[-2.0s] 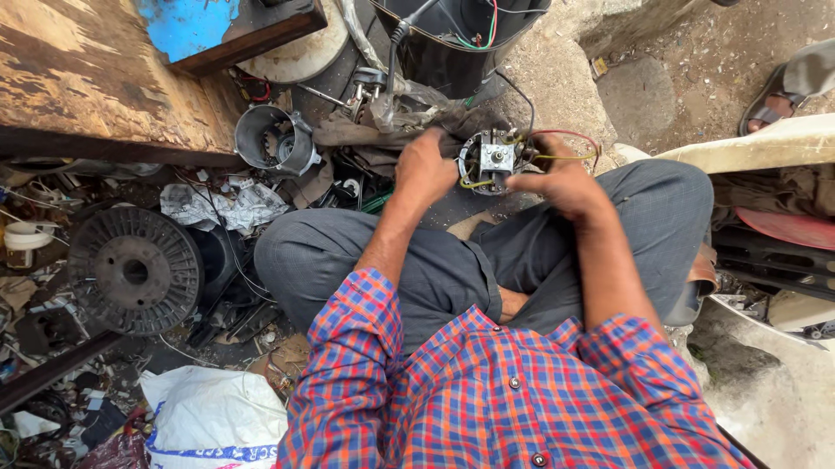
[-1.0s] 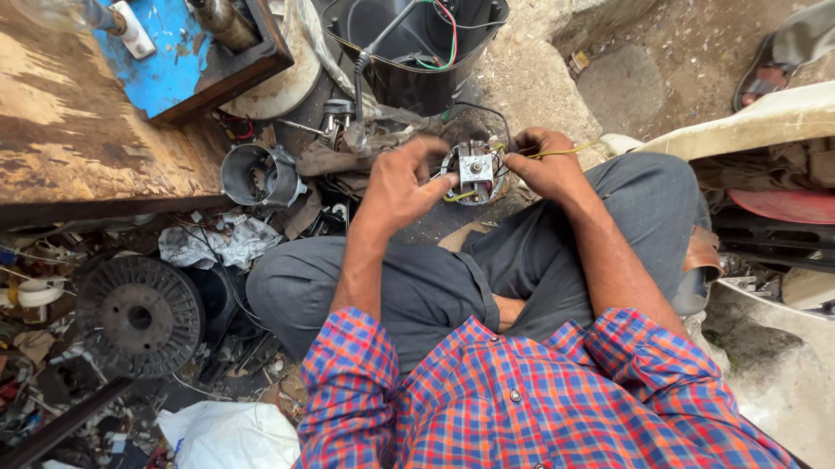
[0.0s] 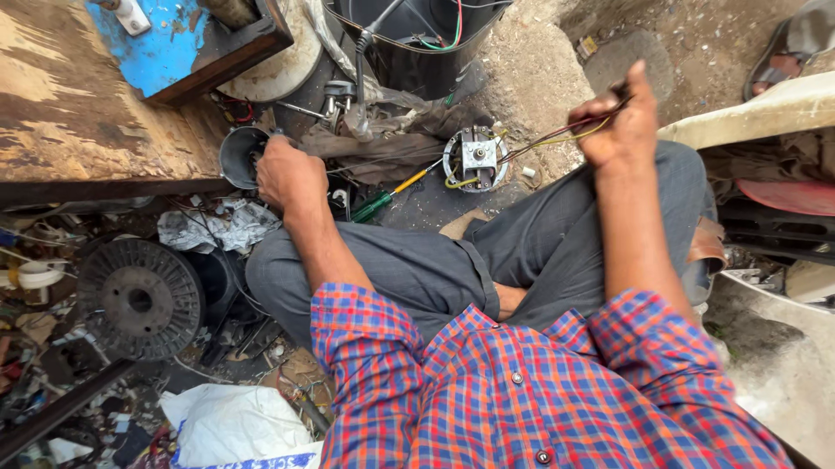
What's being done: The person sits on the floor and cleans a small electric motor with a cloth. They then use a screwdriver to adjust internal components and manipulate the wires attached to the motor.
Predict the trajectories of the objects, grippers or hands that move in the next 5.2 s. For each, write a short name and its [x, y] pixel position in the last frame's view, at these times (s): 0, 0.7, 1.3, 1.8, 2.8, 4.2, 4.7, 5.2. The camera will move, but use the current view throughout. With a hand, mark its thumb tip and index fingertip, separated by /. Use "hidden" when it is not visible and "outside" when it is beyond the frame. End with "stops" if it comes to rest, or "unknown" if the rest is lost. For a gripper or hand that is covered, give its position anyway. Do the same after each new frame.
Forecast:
left hand: [302, 157]/[292, 145] [468, 137]/[469, 119] [484, 138]/[493, 129] [485, 129]/[483, 123] [480, 131]/[480, 123] [473, 192]/[481, 176] [475, 192]/[479, 184] [480, 183]/[480, 180]
right hand: [647, 66]/[622, 96] [584, 82]/[652, 39] [638, 84]/[740, 56] [509, 133]/[511, 121] [517, 132]/[499, 124] [509, 133]/[504, 112] [509, 133]/[506, 113] [500, 147]/[504, 129]

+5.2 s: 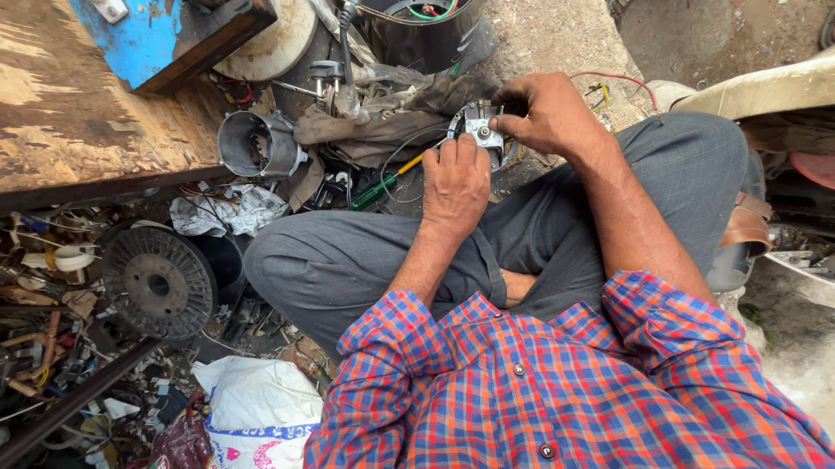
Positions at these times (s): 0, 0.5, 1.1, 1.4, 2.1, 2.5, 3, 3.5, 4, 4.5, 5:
small metal electric motor with wires: [481, 134] [481, 136] [479, 141] [479, 136] [484, 137] [480, 135] [485, 122] [487, 112] [491, 107] [509, 103] [475, 119]
left hand: [474, 166]/[474, 162] [489, 163]/[482, 158] [471, 178]/[467, 158] [454, 166]/[445, 145] [466, 185]/[468, 170] [463, 183]/[468, 172] [509, 140]/[454, 90] [503, 125]/[466, 68] [495, 119]/[466, 61] [519, 126]/[498, 60] [470, 105]/[487, 92]
right hand: [495, 124]/[500, 103] [493, 125]/[498, 103] [496, 119]/[503, 97] [509, 98]/[508, 84] [511, 107]/[506, 96] [503, 96]/[494, 79] [541, 55]/[550, 26] [541, 113]/[537, 98] [637, 13]/[646, 15] [588, 12]/outside [531, 102]/[533, 61]

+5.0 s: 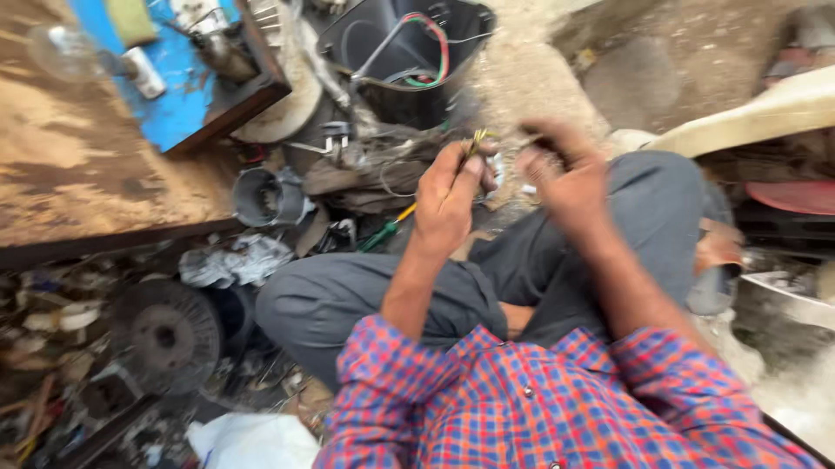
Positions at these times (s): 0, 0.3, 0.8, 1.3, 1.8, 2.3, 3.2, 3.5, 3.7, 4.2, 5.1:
left hand: [477, 164]/[491, 153] [484, 199]/[496, 191] [473, 191]/[481, 181] [489, 204]/[481, 183] [473, 192]/[471, 188] [470, 195]/[459, 182] [486, 208]/[458, 164] [331, 344]/[273, 284] [342, 358]/[299, 325] [354, 343]/[325, 301] [473, 183]/[468, 167]
right hand: [530, 160]/[529, 127] [496, 193]/[487, 178] [496, 189]/[491, 176] [500, 180]/[495, 176] [496, 183]/[493, 175] [501, 185]/[501, 176] [505, 186]/[501, 182] [516, 170]/[511, 167] [512, 168]/[507, 165] [521, 169]/[517, 166] [502, 175]/[506, 162]

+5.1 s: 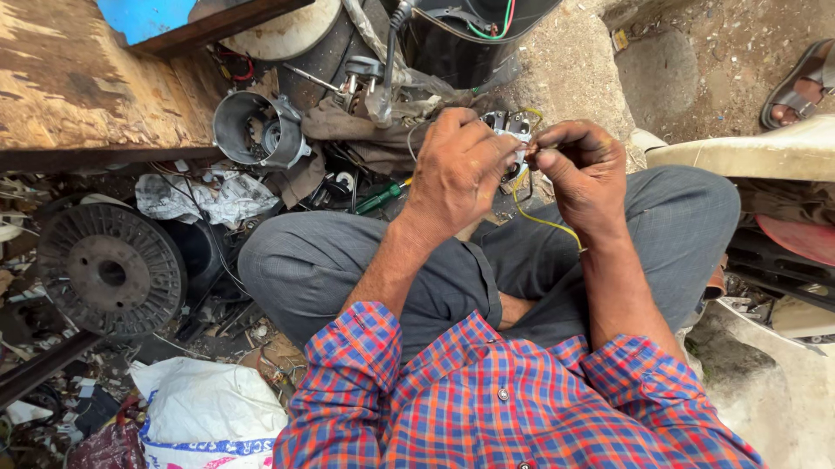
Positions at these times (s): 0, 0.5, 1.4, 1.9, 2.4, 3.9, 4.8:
small metal electric motor with wires: [510, 143] [510, 143] [485, 170] [477, 190] [472, 200] [472, 200] [472, 183]
left hand: [511, 161]/[513, 140] [488, 133]/[486, 121] [416, 137]/[409, 115] [459, 184]/[464, 132] [434, 130]/[445, 130] [445, 153]/[458, 130] [446, 199]/[448, 192]
right hand: [540, 156]/[547, 142] [560, 134]/[568, 109] [489, 183]/[499, 149] [527, 157]/[521, 154] [523, 136]/[505, 156] [494, 159]/[484, 156] [506, 150]/[502, 132]

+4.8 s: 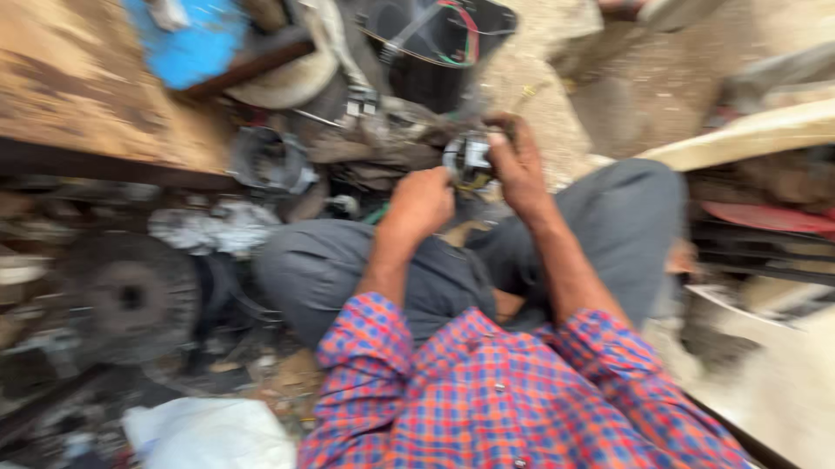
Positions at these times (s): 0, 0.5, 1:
small metal electric motor with wires: [471, 158] [473, 141] [480, 157]
left hand: [448, 191]/[450, 187] [488, 174]/[488, 150] [494, 160]/[486, 136]
right hand: [494, 136]/[489, 124] [469, 173]/[465, 159] [507, 136]/[491, 168]

